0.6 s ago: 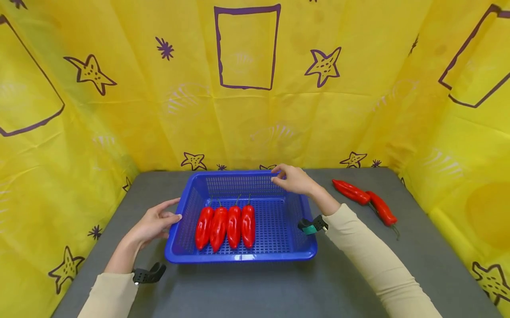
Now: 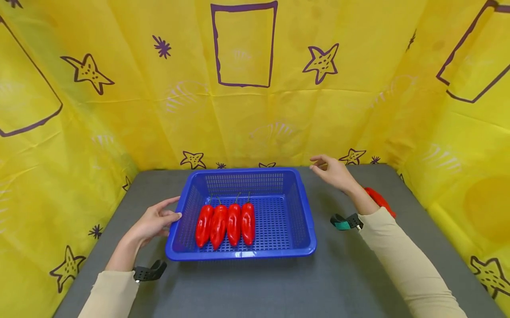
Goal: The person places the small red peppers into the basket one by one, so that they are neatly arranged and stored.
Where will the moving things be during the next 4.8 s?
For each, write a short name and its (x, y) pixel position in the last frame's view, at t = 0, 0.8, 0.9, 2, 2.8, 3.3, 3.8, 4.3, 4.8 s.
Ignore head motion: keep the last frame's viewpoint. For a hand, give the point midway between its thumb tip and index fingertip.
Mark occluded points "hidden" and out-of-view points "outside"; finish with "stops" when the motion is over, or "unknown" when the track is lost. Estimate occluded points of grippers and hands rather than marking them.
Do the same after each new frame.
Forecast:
small red pepper: (349, 188) (349, 188) (349, 188) (344, 189) (340, 196) stops
right hand: (308, 164) (344, 168) (346, 170) (350, 188) (345, 193) (349, 187) (359, 190) (355, 190) (346, 188)

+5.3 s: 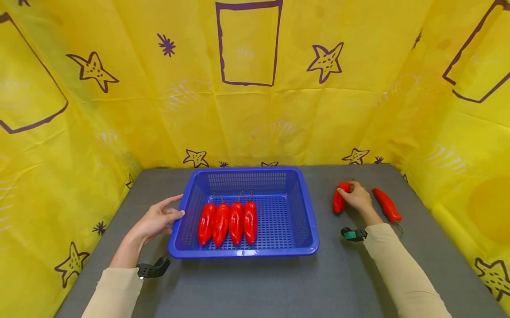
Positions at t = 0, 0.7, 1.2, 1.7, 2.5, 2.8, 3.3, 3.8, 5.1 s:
small red pepper: (340, 197) (341, 197) (339, 190) (335, 184) (319, 179) (311, 177) (295, 178) (281, 188) (267, 217)
right hand: (344, 187) (343, 185) (339, 178) (334, 171) (317, 166) (308, 163) (291, 165) (277, 176) (261, 207)

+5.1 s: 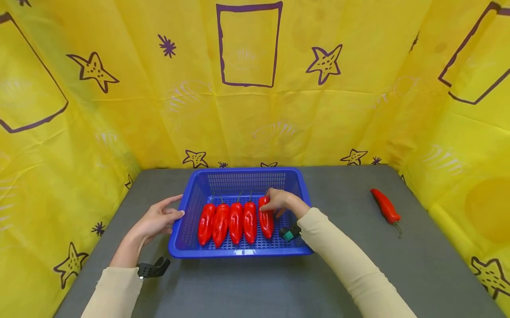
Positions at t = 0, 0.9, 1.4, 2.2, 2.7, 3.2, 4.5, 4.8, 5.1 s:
right hand: (260, 207) (259, 211) (264, 200) (281, 176) (308, 165) (336, 164) (391, 193) (391, 198) (388, 202)

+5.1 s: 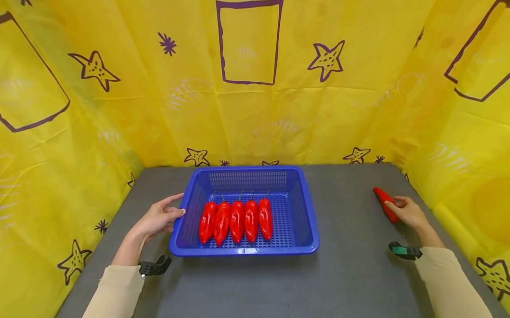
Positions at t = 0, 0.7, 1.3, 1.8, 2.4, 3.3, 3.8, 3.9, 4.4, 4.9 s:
small red pepper: (386, 205) (377, 202) (374, 203) (375, 204) (375, 204) (372, 202) (371, 202) (370, 202) (365, 202) (363, 200)
right hand: (392, 202) (381, 200) (378, 201) (391, 196) (403, 208) (396, 204) (392, 202) (390, 201) (381, 195) (383, 194)

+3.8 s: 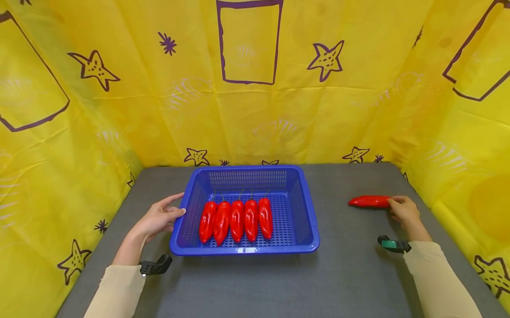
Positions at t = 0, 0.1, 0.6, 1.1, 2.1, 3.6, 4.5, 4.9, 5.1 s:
small red pepper: (370, 201) (370, 201) (364, 201) (363, 199) (362, 199) (343, 185) (317, 179) (304, 180) (299, 182)
right hand: (391, 201) (389, 199) (381, 194) (382, 193) (371, 191) (345, 170) (316, 162) (302, 164) (295, 167)

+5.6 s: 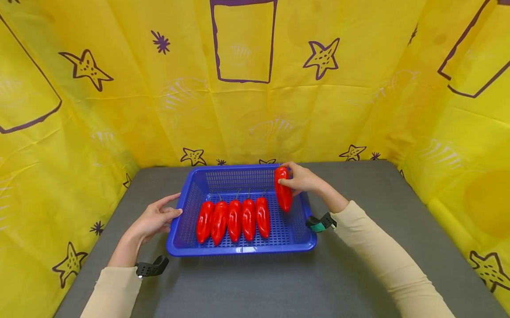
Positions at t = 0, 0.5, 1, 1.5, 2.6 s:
small red pepper: (283, 188) (277, 198) (276, 206) (276, 214) (276, 217)
right hand: (278, 175) (271, 185) (268, 194) (269, 204) (271, 199)

